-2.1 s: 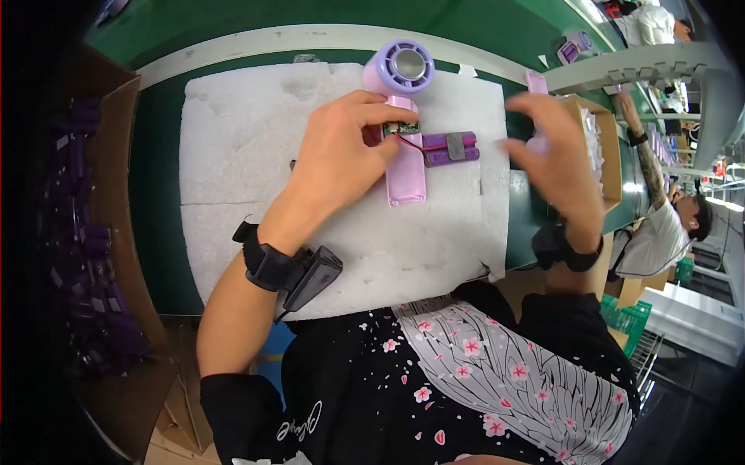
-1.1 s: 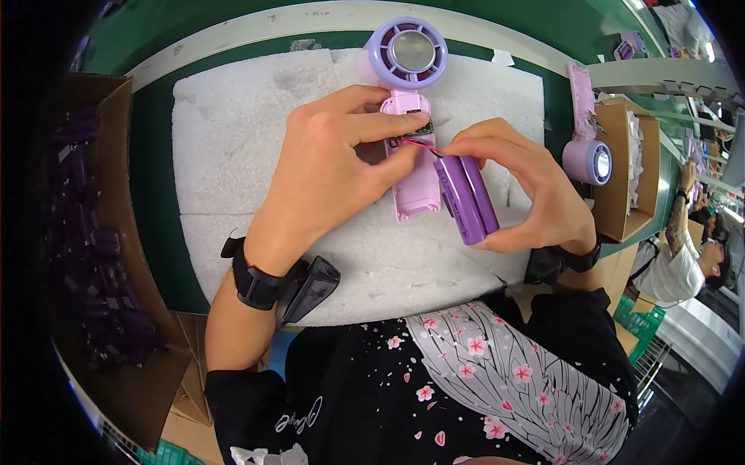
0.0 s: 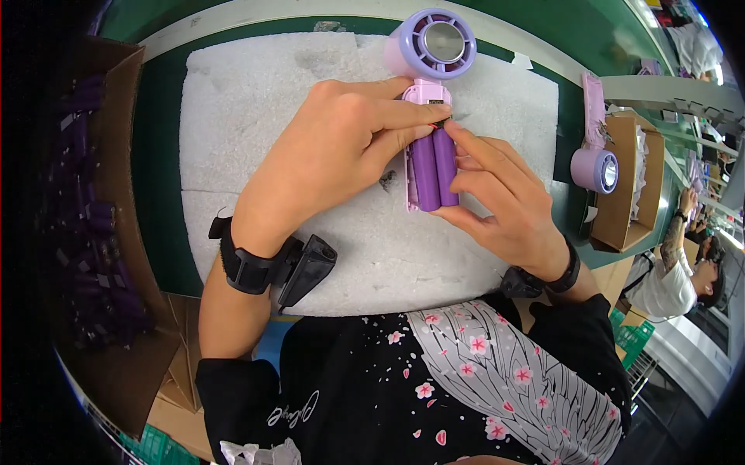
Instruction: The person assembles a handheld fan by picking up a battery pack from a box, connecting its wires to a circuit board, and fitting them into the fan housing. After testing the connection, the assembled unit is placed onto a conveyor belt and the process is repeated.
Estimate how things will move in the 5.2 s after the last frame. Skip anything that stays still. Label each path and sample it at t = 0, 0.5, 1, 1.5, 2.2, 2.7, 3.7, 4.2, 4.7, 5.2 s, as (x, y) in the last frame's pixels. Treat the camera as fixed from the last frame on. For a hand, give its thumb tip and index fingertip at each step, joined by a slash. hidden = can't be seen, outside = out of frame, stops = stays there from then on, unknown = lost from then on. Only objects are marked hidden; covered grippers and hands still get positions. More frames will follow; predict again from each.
lilac handheld fan with open pink handle: (428, 102) (421, 100) (439, 133) (463, 52) outside outside hidden hidden hidden hidden
purple battery pack: (434, 169) (420, 164) (435, 190) (459, 96) outside outside hidden hidden hidden hidden
lilac handheld fan with open pink handle: (595, 139) (595, 139) (595, 139) (595, 139) (573, 118) (478, 135) (495, 132) (495, 132) (471, 136) (466, 151)
purple battery pack: hidden hidden hidden hidden hidden (106, 94) (490, 155) (472, 172) (521, 175) (504, 161)
left hand: (417, 132)/(440, 107) (410, 159)/(429, 105) (421, 187)/(446, 136) (426, 133)/(441, 85) (245, 35)/(234, 14) (110, 99)/(100, 80) (451, 182)/(489, 146) (423, 174)/(471, 176) (455, 161)/(470, 135) (445, 152)/(448, 136)
right hand: (439, 207)/(457, 185) (426, 205)/(455, 191) (447, 175)/(452, 152) (461, 131)/(475, 74) (561, 128)/(570, 84) (483, 165)/(460, 160) (508, 173)/(477, 120) (503, 161)/(482, 125) (509, 135)/(499, 123) (467, 156)/(471, 129)

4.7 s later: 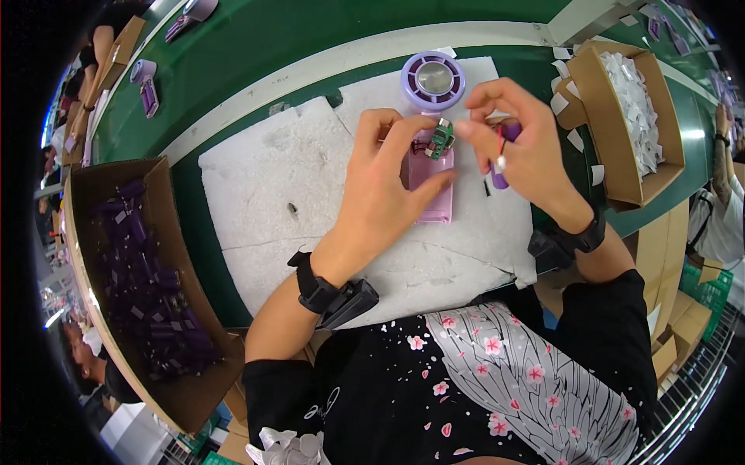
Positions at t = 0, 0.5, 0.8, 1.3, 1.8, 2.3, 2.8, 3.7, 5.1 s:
lilac handheld fan with open pink handle: (432, 135) (434, 150) (432, 155) (435, 158) (434, 160) (434, 157) (437, 155) (418, 144) (426, 149)
purple battery pack: (504, 155) (479, 147) (474, 154) (487, 162) (482, 178) (482, 177) (488, 161) hidden (497, 182)
left hand: (435, 162)/(435, 133) (419, 157)/(418, 141) (418, 170)/(416, 158) (420, 180)/(414, 177) (419, 187)/(418, 150) (418, 186)/(422, 149) (419, 170)/(436, 150) (415, 170)/(426, 138) (430, 170)/(432, 144)
right hand: (474, 119)/(463, 111) (444, 153)/(430, 128) (435, 157)/(433, 139) (447, 163)/(455, 147) (448, 178)/(448, 161) (444, 172)/(441, 152) (447, 164)/(455, 140) (455, 159)/(462, 160) (455, 156)/(455, 152)

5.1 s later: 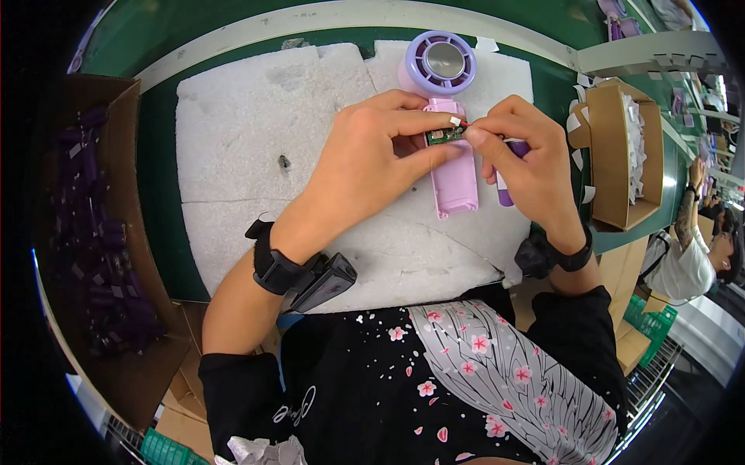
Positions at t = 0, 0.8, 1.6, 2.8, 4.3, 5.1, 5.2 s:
lilac handheld fan with open pink handle: (446, 123) (448, 123) (452, 122) (463, 120) (446, 116) (418, 99) (417, 99)
purple battery pack: (510, 172) (502, 175) (501, 180) (515, 161) (516, 170) (474, 132) (475, 132)
left hand: (445, 146)/(449, 121) (426, 152)/(454, 118) (432, 152)/(462, 118) (447, 148)/(469, 118) (425, 140)/(454, 115) (392, 123)/(424, 97) (391, 121)/(424, 95)
right hand: (472, 137)/(471, 134) (460, 159)/(458, 153) (457, 164)/(462, 161) (471, 160)/(473, 152) (482, 160)/(471, 113) (478, 152)/(483, 138) (480, 147)/(485, 133)

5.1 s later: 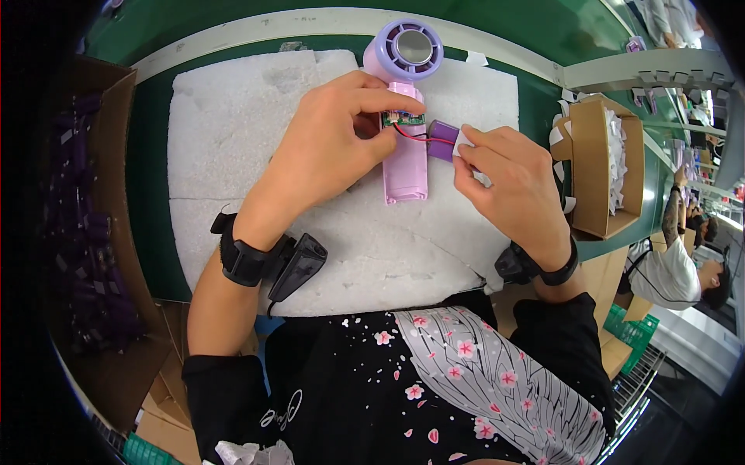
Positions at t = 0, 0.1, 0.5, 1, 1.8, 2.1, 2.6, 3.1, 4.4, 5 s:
lilac handheld fan with open pink handle: (404, 110) (404, 111) (400, 118) (386, 105) (413, 106) (414, 109) (413, 109) (421, 110) (419, 102) (434, 120)
purple battery pack: (456, 144) (457, 144) (448, 150) (434, 134) (467, 149) (472, 187) (476, 190) (433, 181) (420, 157) (431, 177)
left hand: (379, 132)/(410, 108) (377, 131)/(410, 107) (377, 140)/(410, 113) (370, 126)/(396, 101) (395, 126)/(421, 101) (397, 131)/(425, 104) (401, 135)/(427, 103) (409, 125)/(432, 104) (406, 150)/(427, 103) (419, 165)/(443, 118)
right hand: (459, 163)/(465, 150) (461, 158)/(467, 145) (457, 162)/(459, 154) (452, 151)/(452, 138) (461, 164)/(449, 122) (485, 211)/(447, 128) (486, 237)/(453, 129) (443, 217)/(433, 147) (426, 181)/(443, 153) (444, 168)/(438, 146)

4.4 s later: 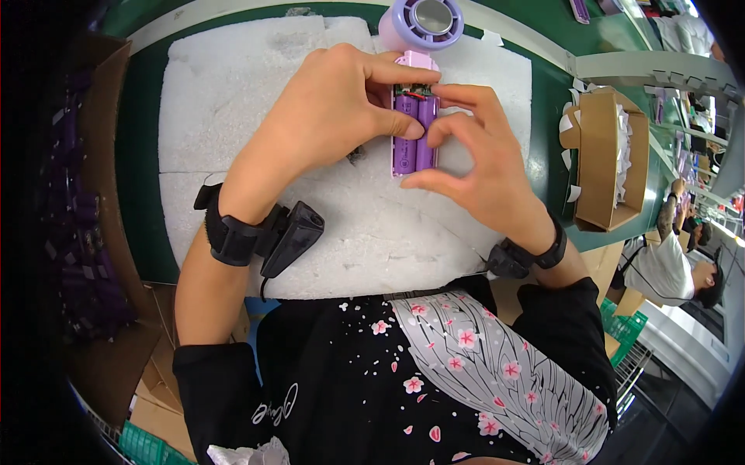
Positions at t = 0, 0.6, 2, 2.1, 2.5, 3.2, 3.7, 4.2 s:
lilac handheld fan with open pink handle: (416, 79) (430, 97) outside stops
purple battery pack: (414, 135) (425, 156) outside stops
lilac handheld fan with open pink handle: hidden hidden hidden hidden hidden hidden (514, 106) (469, 97)
purple battery pack: hidden hidden (71, 131) (61, 141) (485, 84) (464, 99) (479, 63) (451, 90)
left hand: (400, 126)/(424, 80) (413, 143)/(440, 95) unknown
right hand: (420, 160)/(438, 131) (439, 147)/(434, 124) (410, 112)/(408, 95) (414, 108)/(410, 84) (445, 100)/(443, 98) (438, 107)/(430, 105) (458, 74)/(439, 83) (418, 101)/(434, 85)

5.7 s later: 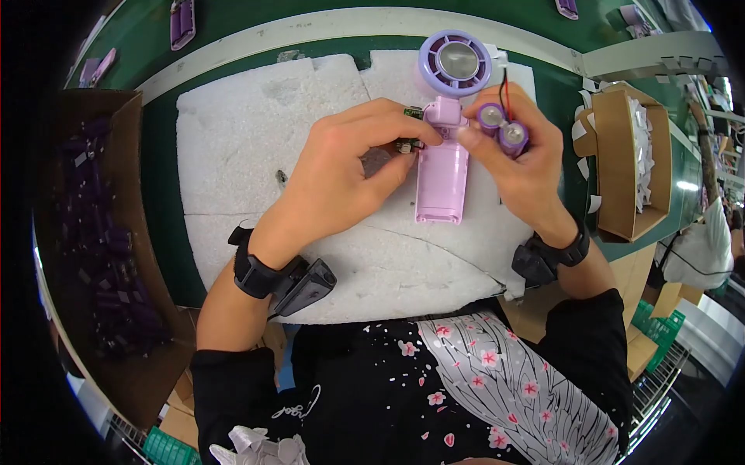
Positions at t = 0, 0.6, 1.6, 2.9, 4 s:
lilac handheld fan with open pink handle: (446, 126) (435, 135) (437, 139) (430, 136) (427, 151)
purple battery pack: (503, 128) (492, 167) (493, 155) (492, 165) (488, 158)
left hand: (399, 165)/(427, 146) (429, 152)/(426, 149) (405, 163)/(419, 123) (409, 160)/(427, 123) (407, 154)/(426, 130)
right hand: (455, 140)/(465, 123) (455, 155)/(452, 145) (449, 167)/(446, 158) (444, 155)/(450, 121) (446, 149)/(455, 120)

